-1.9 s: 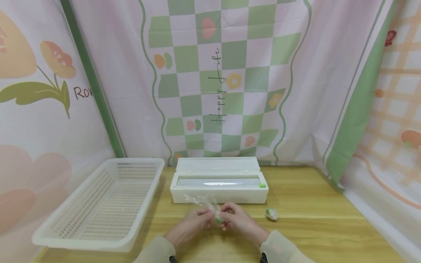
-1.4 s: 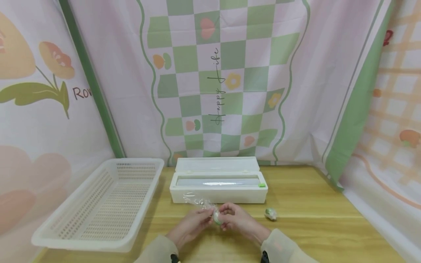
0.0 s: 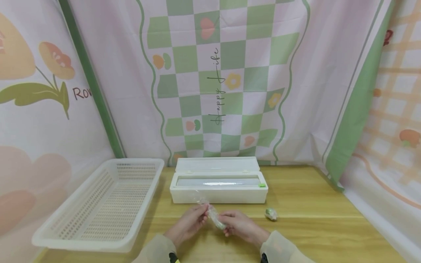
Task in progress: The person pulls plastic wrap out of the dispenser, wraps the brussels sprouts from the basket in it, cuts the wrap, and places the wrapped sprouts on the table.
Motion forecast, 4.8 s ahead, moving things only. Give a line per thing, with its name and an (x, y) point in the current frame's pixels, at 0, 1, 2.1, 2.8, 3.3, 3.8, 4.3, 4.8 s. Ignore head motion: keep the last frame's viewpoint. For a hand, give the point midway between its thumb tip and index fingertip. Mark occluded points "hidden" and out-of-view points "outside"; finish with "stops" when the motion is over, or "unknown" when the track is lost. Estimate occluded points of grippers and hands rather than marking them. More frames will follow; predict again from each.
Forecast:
brussels sprout in plastic wrap: (220, 223) (217, 219) (219, 216) (220, 218) (221, 217) (220, 215) (218, 211) (219, 211)
left hand: (220, 206) (225, 211) (227, 217) (227, 220) (225, 221) (224, 217) (226, 210) (227, 208)
right hand: (225, 219) (225, 220) (229, 214) (228, 208) stops

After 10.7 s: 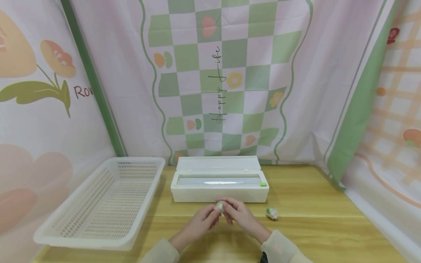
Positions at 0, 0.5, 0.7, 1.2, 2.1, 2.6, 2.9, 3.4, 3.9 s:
brussels sprout in plastic wrap: (220, 207) (220, 207) (220, 206) (221, 206) (231, 206) (239, 205) (243, 207) (249, 213) (252, 217)
left hand: (228, 214) (229, 217) (230, 216) (234, 215) (229, 209) (220, 195) (215, 190) (210, 186) (210, 186)
right hand: (228, 202) (228, 204) (229, 204) (231, 202) (240, 201) (247, 201) (252, 204) (257, 207) (259, 211)

